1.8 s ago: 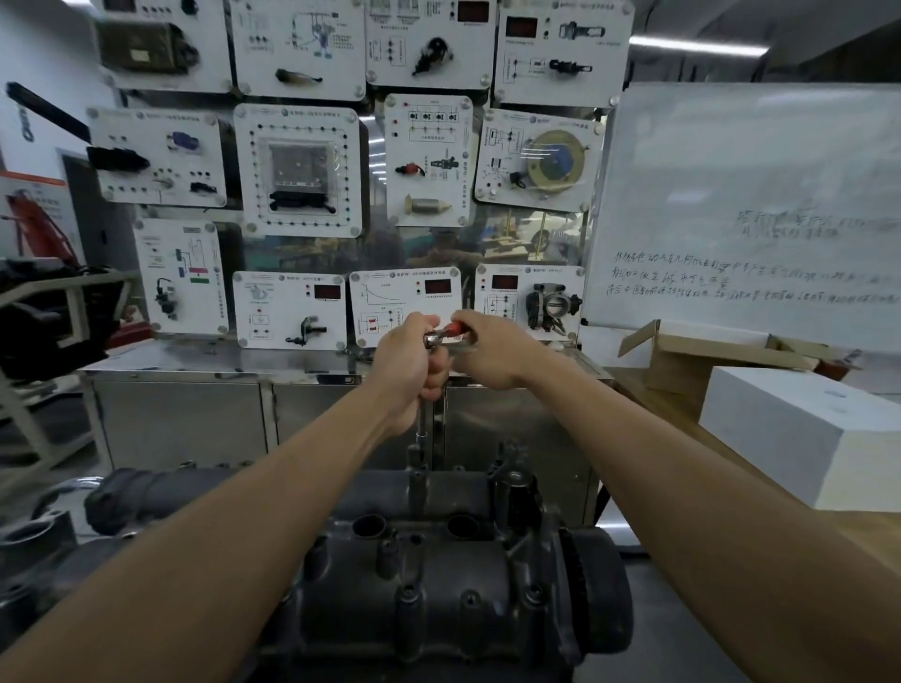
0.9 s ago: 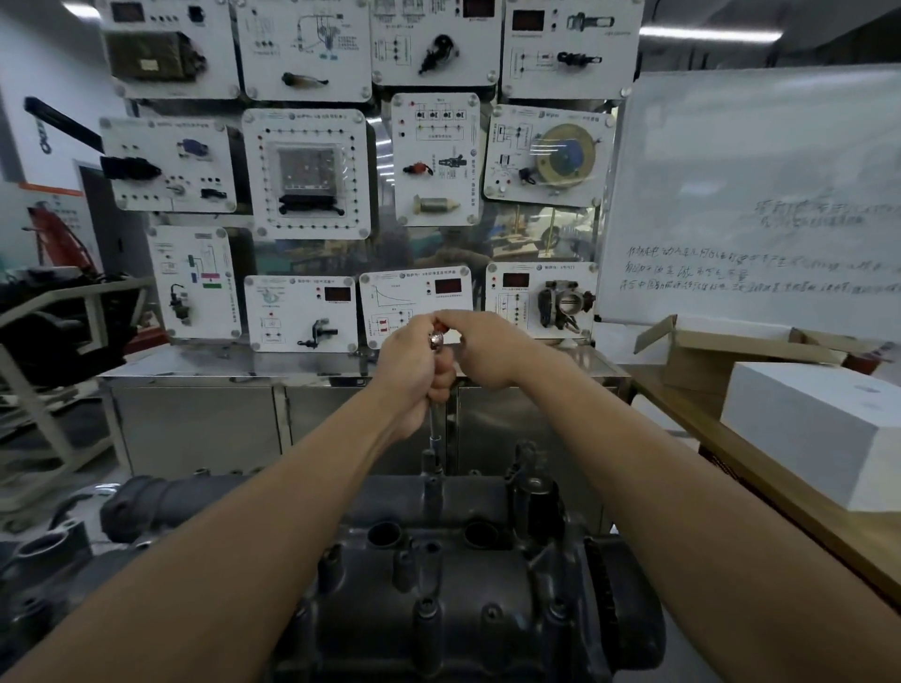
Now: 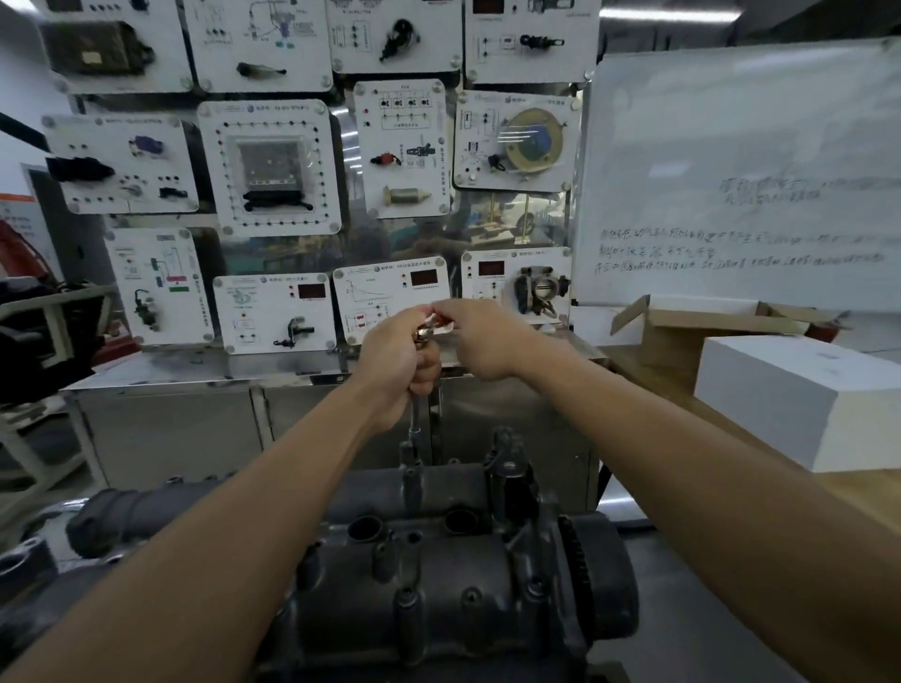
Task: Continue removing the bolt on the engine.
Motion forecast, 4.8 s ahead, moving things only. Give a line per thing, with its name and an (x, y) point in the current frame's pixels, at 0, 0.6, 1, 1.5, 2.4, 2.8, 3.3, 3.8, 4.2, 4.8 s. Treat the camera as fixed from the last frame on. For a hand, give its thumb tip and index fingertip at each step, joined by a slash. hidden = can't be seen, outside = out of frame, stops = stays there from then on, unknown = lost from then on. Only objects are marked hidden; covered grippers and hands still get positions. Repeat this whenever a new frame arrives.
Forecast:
red-handled ratchet wrench with socket extension: (428, 332) (433, 336) (432, 332) (413, 330) (416, 326) (412, 326) (421, 328) (410, 328) (429, 330) (408, 329)
left hand: (425, 313)/(450, 323) (407, 320)/(423, 321) (405, 312)/(432, 320) (417, 352)/(413, 309) (418, 364)/(414, 321) (409, 357)/(411, 353) (420, 362)/(415, 370) (415, 365)/(414, 368) (430, 370)/(431, 378) (367, 369)/(343, 321)
right hand: (468, 342)/(434, 322) (462, 336)/(496, 331) (481, 320)/(483, 326) (461, 332)/(453, 336) (456, 353)/(439, 315) (442, 311)/(470, 344) (458, 332)/(449, 328) (490, 330)/(451, 322) (463, 335)/(430, 317) (387, 342)/(390, 346)

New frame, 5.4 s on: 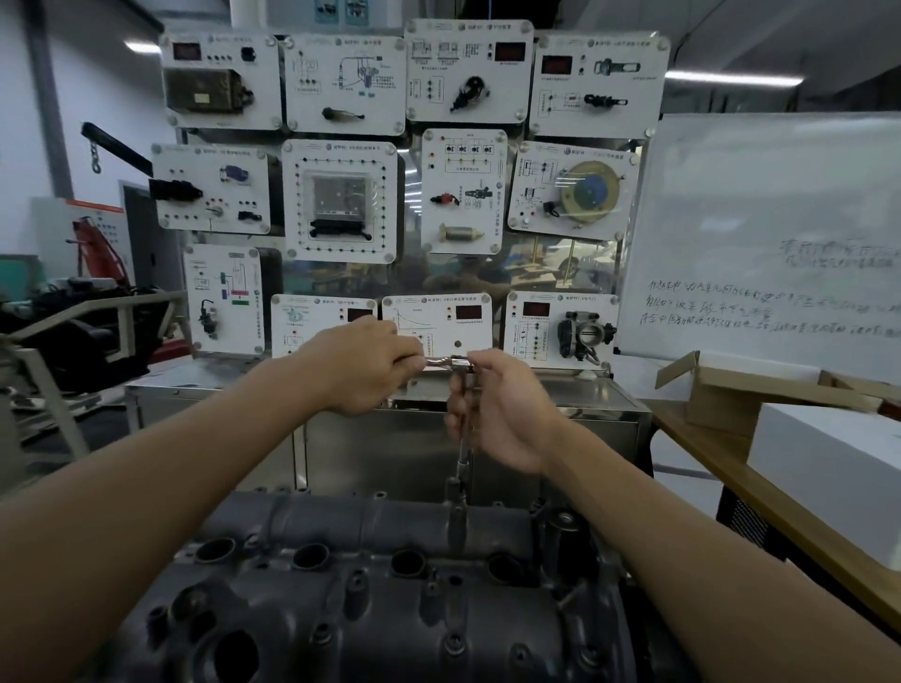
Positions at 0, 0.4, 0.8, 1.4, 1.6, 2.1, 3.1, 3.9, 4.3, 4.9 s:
red-handled ratchet wrench with socket extension: (453, 365) (457, 364) (467, 368) (460, 370) (480, 374) (465, 364) (466, 364) (467, 392) (455, 363) (482, 372)
left hand: (423, 355)/(413, 370) (425, 375)/(406, 380) (444, 394)/(448, 363) (453, 428)/(415, 403) (502, 412)/(454, 418) (395, 354)/(422, 355) (391, 356)/(424, 358) (539, 412)/(505, 396) (398, 364)/(413, 358) (484, 407)/(485, 392)
right hand: (458, 357)/(452, 396) (460, 418)/(461, 436) (451, 412)/(461, 440) (454, 417)/(459, 437) (472, 417)/(473, 436) (455, 397)/(460, 428) (460, 398)/(458, 428) (468, 417)/(454, 436) (455, 402)/(457, 427) (456, 390)/(458, 427)

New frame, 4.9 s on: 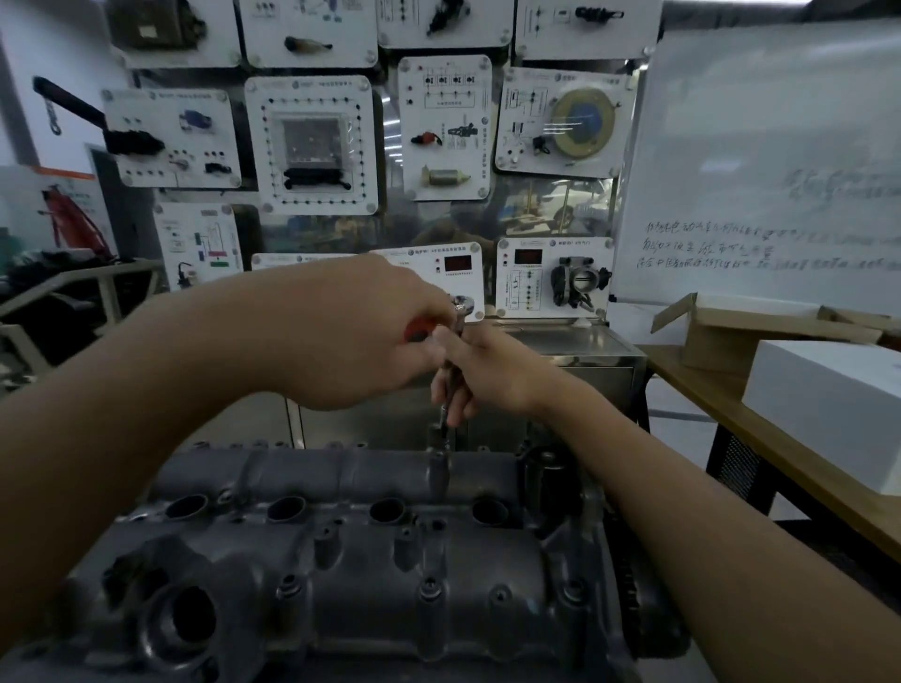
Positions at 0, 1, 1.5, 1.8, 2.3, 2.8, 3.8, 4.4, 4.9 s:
red-handled ratchet wrench with socket extension: (458, 310) (449, 308) (446, 309) (440, 308) (432, 306) (448, 308) (483, 313) (463, 305) (462, 307)
left hand: (455, 343)/(460, 330) (367, 308)/(363, 316) (406, 337)/(370, 332) (569, 346)/(527, 366) (356, 319)/(355, 291) (547, 430)/(484, 376) (501, 308)/(477, 308) (465, 324)/(459, 345) (463, 341)/(468, 353)
right hand: (433, 333)/(437, 373) (439, 347)/(444, 381) (441, 353)/(441, 386) unknown

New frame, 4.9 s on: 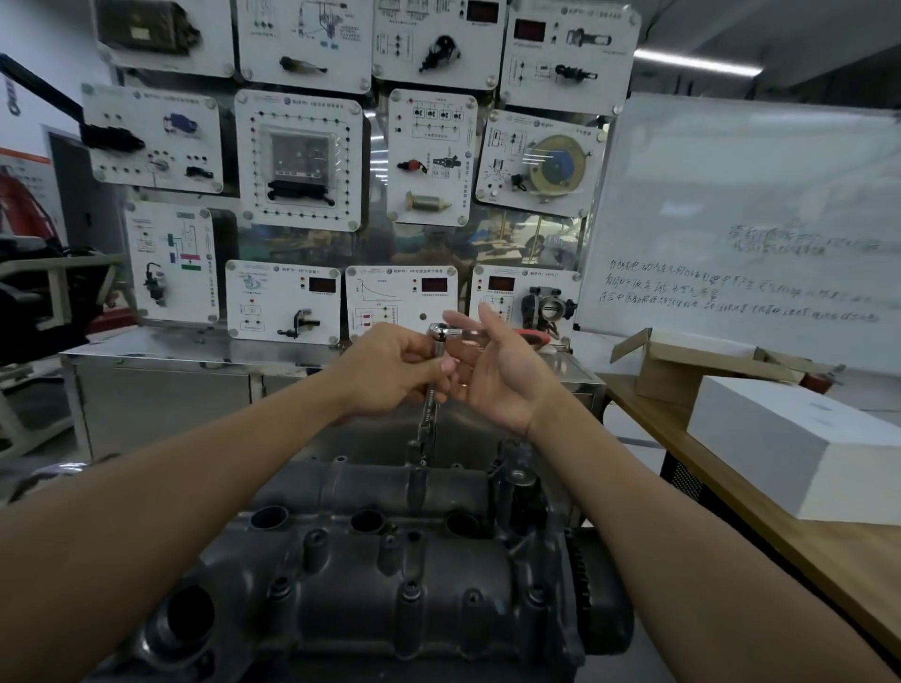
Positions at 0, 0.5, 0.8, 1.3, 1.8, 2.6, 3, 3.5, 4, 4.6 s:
left hand: (446, 366)/(449, 377) (437, 365)/(430, 376) (439, 370)/(442, 386) (432, 379)/(427, 386) (425, 377)/(410, 381) (428, 385)/(415, 396) (440, 373)/(432, 382) (440, 377)/(438, 388) (444, 376)/(417, 390) (441, 370)/(437, 378)
right hand: (475, 304)/(439, 318) (447, 313)/(425, 319) (467, 314)/(441, 312) (452, 322)/(433, 315) (424, 329)/(406, 322) (440, 318)/(428, 333) (460, 317)/(435, 310) (448, 320)/(429, 314) (442, 320)/(428, 313) (462, 317)/(439, 311)

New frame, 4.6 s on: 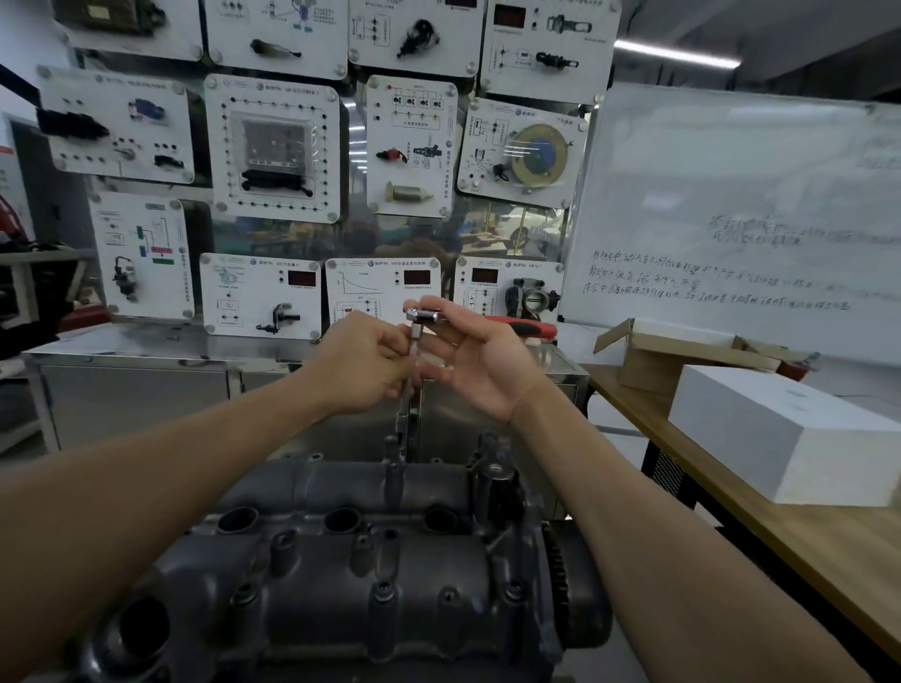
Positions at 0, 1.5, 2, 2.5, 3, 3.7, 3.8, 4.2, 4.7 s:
red-handled ratchet wrench with socket extension: (425, 318) (422, 318) (405, 313) (407, 312) (433, 319) (416, 312) (427, 316) (408, 316) (429, 317)
left hand: (419, 362)/(414, 372) (419, 361)/(423, 369) (408, 355)/(408, 366) (411, 356)/(395, 370) (420, 365)/(432, 377) (419, 350)/(428, 359) (420, 355)/(433, 363) (409, 354)/(394, 362) (417, 359)/(426, 371)
right hand: (439, 309)/(414, 302) (437, 308)/(410, 301) (405, 305)/(397, 326) (414, 303)/(399, 317) (445, 310)/(419, 304) (428, 306)/(402, 303) (443, 307)/(415, 302) (403, 312)/(402, 324) (448, 308)/(421, 300)

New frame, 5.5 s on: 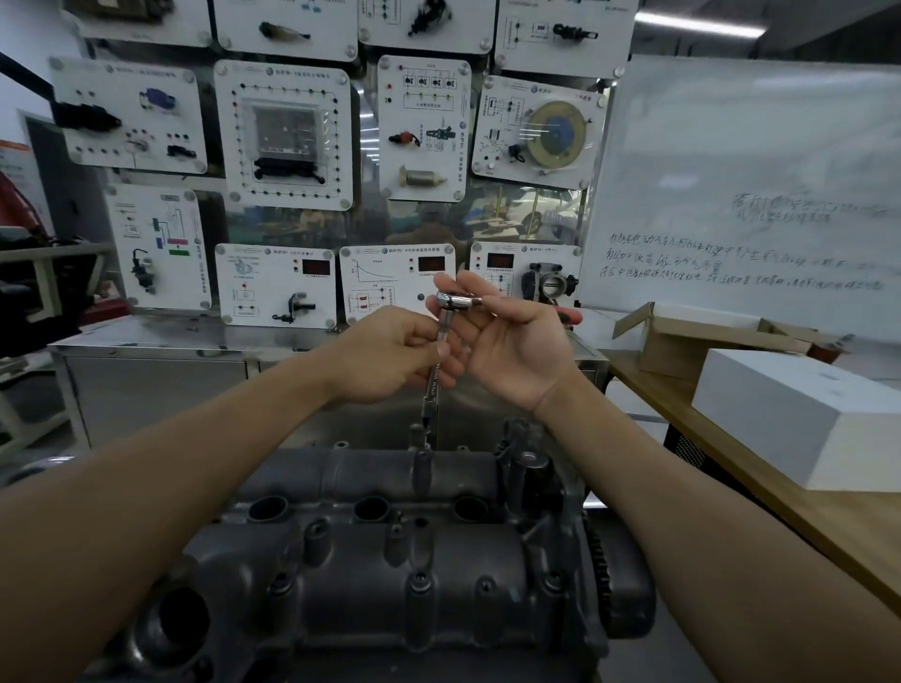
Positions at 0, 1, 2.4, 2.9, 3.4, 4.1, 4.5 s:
red-handled ratchet wrench with socket extension: (455, 301) (438, 298) (456, 300) (425, 299) (426, 300) (425, 315) (441, 298)
left hand: (443, 349)/(454, 359) (444, 339)/(425, 361) (441, 339)/(452, 349) (435, 339)/(435, 348) (428, 339)/(414, 356) (413, 342)/(411, 347) (436, 341)/(452, 346)
right hand: (474, 303)/(449, 277) (452, 294)/(429, 280) (473, 291)/(444, 277) (430, 292)/(407, 281) (425, 296)/(411, 285) (413, 307)/(413, 315) (466, 285)/(434, 276)

